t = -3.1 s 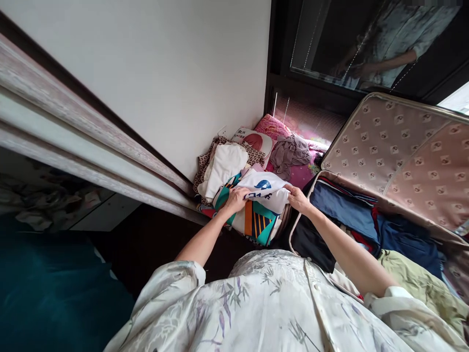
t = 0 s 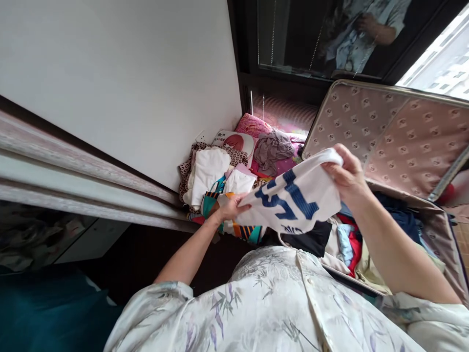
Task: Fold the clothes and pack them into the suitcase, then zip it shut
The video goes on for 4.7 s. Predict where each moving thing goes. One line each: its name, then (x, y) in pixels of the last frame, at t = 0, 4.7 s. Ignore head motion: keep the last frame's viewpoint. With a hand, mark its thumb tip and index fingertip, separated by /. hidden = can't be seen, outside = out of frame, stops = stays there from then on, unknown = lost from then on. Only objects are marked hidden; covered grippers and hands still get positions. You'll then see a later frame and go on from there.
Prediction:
white number 15 jersey: (293, 196) (356, 195)
left hand: (252, 205)/(252, 202) (343, 153)/(344, 153)

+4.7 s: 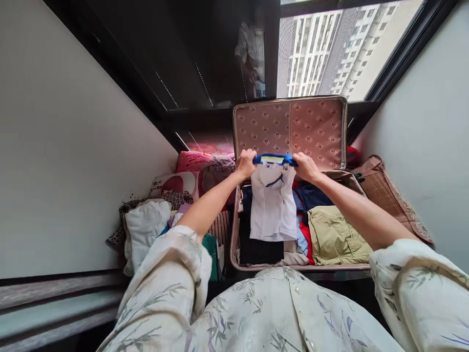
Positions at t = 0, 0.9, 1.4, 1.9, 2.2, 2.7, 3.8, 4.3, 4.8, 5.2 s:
white number 15 jersey: (273, 198) (276, 209) (277, 206) (286, 229) (292, 244) (288, 246) (278, 255) stops
teal and orange patterned garment: (208, 252) (208, 252) (208, 252) (208, 252) (208, 252) (208, 252) (155, 283) (146, 282) (87, 291) (147, 246)
left hand: (255, 165)/(256, 164) (264, 222)/(260, 220) (261, 206)/(258, 204) unknown

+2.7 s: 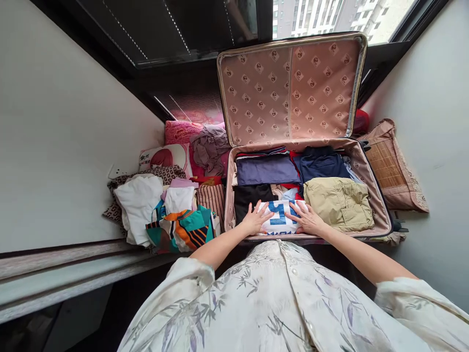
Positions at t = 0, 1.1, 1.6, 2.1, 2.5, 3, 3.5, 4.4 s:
white number 15 jersey: (279, 217) (267, 228) stops
teal and orange patterned garment: (183, 229) (151, 251) (152, 248) (95, 263) (147, 220) (261, 206) (265, 206) (254, 213)
small white folded garment: (180, 199) (180, 199) (180, 199) (180, 199) (180, 199) (180, 199) (180, 199) (173, 213)
left hand: (264, 232)/(275, 213) (166, 238)/(160, 241) (160, 238)/(163, 238) (128, 252)/(132, 244) (180, 221)/(188, 206) (245, 215)/(239, 205) (262, 223)/(261, 200) (193, 216)/(184, 207)
right hand: (297, 228)/(284, 214) (215, 237)/(213, 223) unknown

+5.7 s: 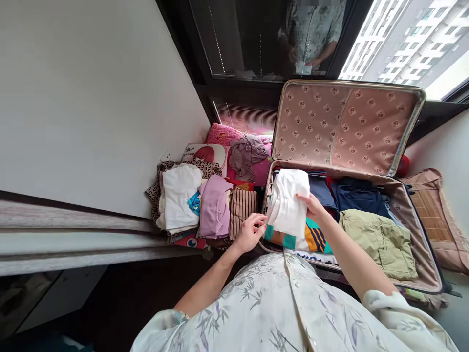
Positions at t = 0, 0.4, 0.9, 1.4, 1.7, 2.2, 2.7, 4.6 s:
light pink folded garment: (215, 206) (215, 206) (213, 207) (211, 207) (211, 206) (213, 206) (212, 200) (320, 184)
left hand: (264, 227)/(268, 220) (211, 226)/(209, 221) (210, 226)/(204, 224) (212, 226)/(207, 223) (210, 225)/(209, 224) (221, 226)/(219, 222) (214, 228)/(215, 227) (301, 184)/(295, 174)
right hand: (295, 196)/(294, 190) (276, 215)/(274, 204) (276, 214)/(275, 203) (253, 210)/(248, 199) (237, 216)/(233, 210) (212, 182)/(216, 180) (219, 179)/(220, 174) (338, 179)/(342, 175)

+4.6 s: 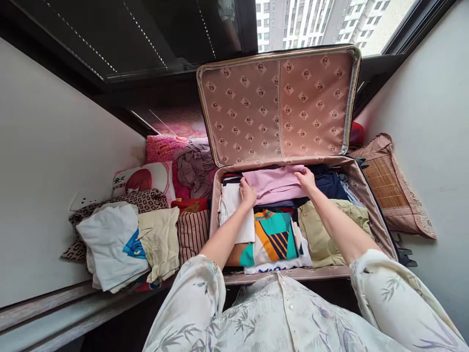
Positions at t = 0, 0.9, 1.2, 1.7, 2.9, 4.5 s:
larger white garment: (111, 242) (111, 242) (111, 242) (111, 242) (110, 243) (150, 279)
left hand: (255, 188)/(248, 177) (276, 199)/(271, 184) (222, 238)/(223, 226) (143, 282)/(140, 278) (110, 272)/(111, 269) (88, 303)/(110, 281)
right hand: (292, 173)/(297, 165) (285, 186)/(290, 175) (279, 187)/(281, 173) (199, 238)/(187, 232) (209, 240)/(203, 234) (200, 235)/(191, 247)

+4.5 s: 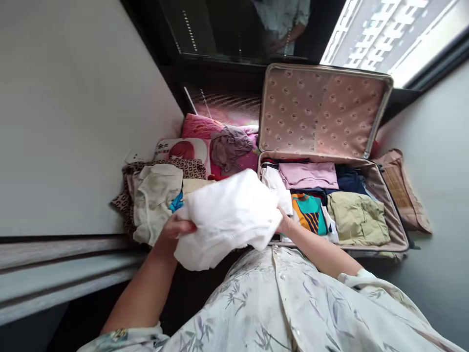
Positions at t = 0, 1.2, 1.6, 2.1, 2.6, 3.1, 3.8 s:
larger white garment: (229, 219) (351, 206) (367, 211) (313, 221) (297, 222) (295, 222) (292, 223)
left hand: (193, 222)/(200, 213) (339, 203)/(332, 197) (357, 209)/(346, 204) (301, 213)/(294, 208) (271, 206)/(275, 204) (272, 240)/(283, 211) (255, 218)/(254, 209)
right hand: (267, 193)/(251, 205) (376, 211)/(371, 203) (386, 213)/(377, 206) (338, 217)/(329, 212) (320, 223)/(316, 219) (301, 235)/(293, 216) (301, 229)/(293, 215)

